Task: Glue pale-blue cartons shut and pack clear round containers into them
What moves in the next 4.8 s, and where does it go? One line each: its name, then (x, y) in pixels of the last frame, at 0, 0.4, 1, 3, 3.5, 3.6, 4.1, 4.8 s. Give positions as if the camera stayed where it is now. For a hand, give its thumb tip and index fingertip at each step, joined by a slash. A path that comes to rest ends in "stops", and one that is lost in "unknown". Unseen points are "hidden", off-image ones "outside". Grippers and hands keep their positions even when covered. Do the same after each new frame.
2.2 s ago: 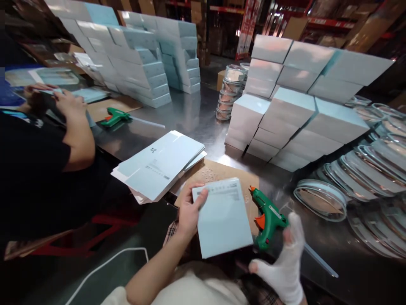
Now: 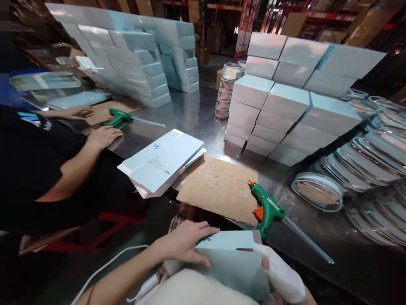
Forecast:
pale-blue carton: (232, 261) (249, 233) (231, 232) (233, 227) (246, 240) (242, 240) (236, 224) (247, 221)
left hand: (208, 267)/(218, 227) (223, 251)/(225, 219) (218, 243)/(216, 227) (223, 218)/(219, 205) (231, 229)/(225, 204) (228, 225)/(221, 199) (214, 206)/(207, 200) (220, 216)/(216, 188)
right hand: (263, 263)/(236, 256) (260, 249)/(279, 224) (273, 225)/(274, 221) (268, 211)/(266, 221) (273, 217)/(258, 207) (281, 239)/(257, 217) (271, 237)/(266, 214) (303, 180)/(314, 175)

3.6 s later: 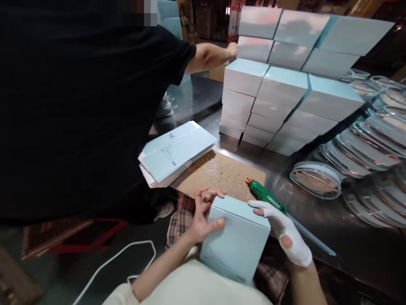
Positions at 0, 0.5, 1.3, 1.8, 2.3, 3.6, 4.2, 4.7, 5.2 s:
green hot glue gun: (264, 194) (264, 194) (264, 194) (264, 194) (264, 194) (301, 207) (257, 226) (277, 205) (266, 204)
pale-blue carton: (235, 240) (230, 222) (240, 218) (249, 214) (244, 198) (230, 216) (232, 224) (230, 219) (237, 223)
clear round container: (316, 180) (316, 180) (312, 176) (280, 186) (236, 199) hidden hidden hidden hidden
left hand: (223, 222)/(215, 195) (208, 203)/(201, 197) (215, 212)/(209, 184) (220, 244)/(227, 181) (211, 216)/(215, 187) (225, 208)/(222, 199) (238, 215)/(234, 205) (228, 211)/(223, 201) (232, 217)/(228, 205)
right hand: (277, 234)/(253, 211) (267, 231)/(263, 207) (301, 169)/(313, 163) unknown

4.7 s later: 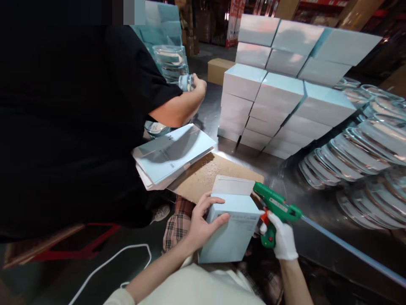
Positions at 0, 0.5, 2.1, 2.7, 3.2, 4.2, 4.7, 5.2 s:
green hot glue gun: (275, 208) (266, 207) stops
pale-blue carton: (230, 224) (236, 227) (376, 76) (337, 82) stops
pale-blue carton: (174, 152) (174, 152) (174, 152) (180, 149) (182, 170) (189, 248) (208, 230) (234, 235)
left hand: (227, 214)/(222, 205) (232, 221)/(227, 209) (201, 203)/(196, 176) (180, 151)/(172, 144) unknown
right hand: (266, 210)/(260, 216) (260, 203)/(257, 194) (350, 118)/(402, 80) (319, 133)/(334, 116) (258, 224)/(256, 217) (231, 250)/(211, 258) (250, 264)/(251, 231) (248, 238)/(248, 222)

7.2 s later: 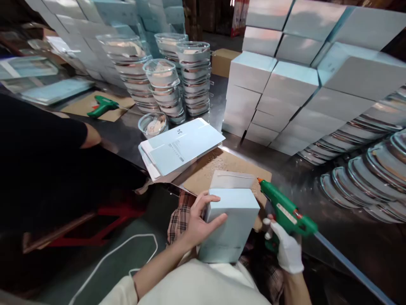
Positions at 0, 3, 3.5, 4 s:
green hot glue gun: (285, 215) (266, 209) stops
pale-blue carton: (228, 220) hidden (244, 200) (237, 187)
clear round container: hidden hidden (310, 221) (230, 190)

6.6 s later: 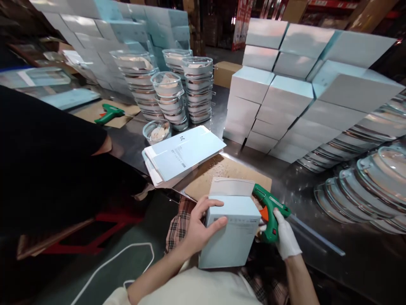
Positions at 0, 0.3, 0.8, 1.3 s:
green hot glue gun: (270, 209) (265, 198) stops
pale-blue carton: (230, 227) (237, 234) (232, 240) (230, 240)
left hand: (225, 217)/(222, 207) (232, 228)/(229, 215) (223, 218)/(223, 212) (223, 210)/(225, 212)
right hand: (273, 208)/(265, 220) (262, 206)/(260, 199) (252, 231)/(245, 215) (256, 218)/(252, 216)

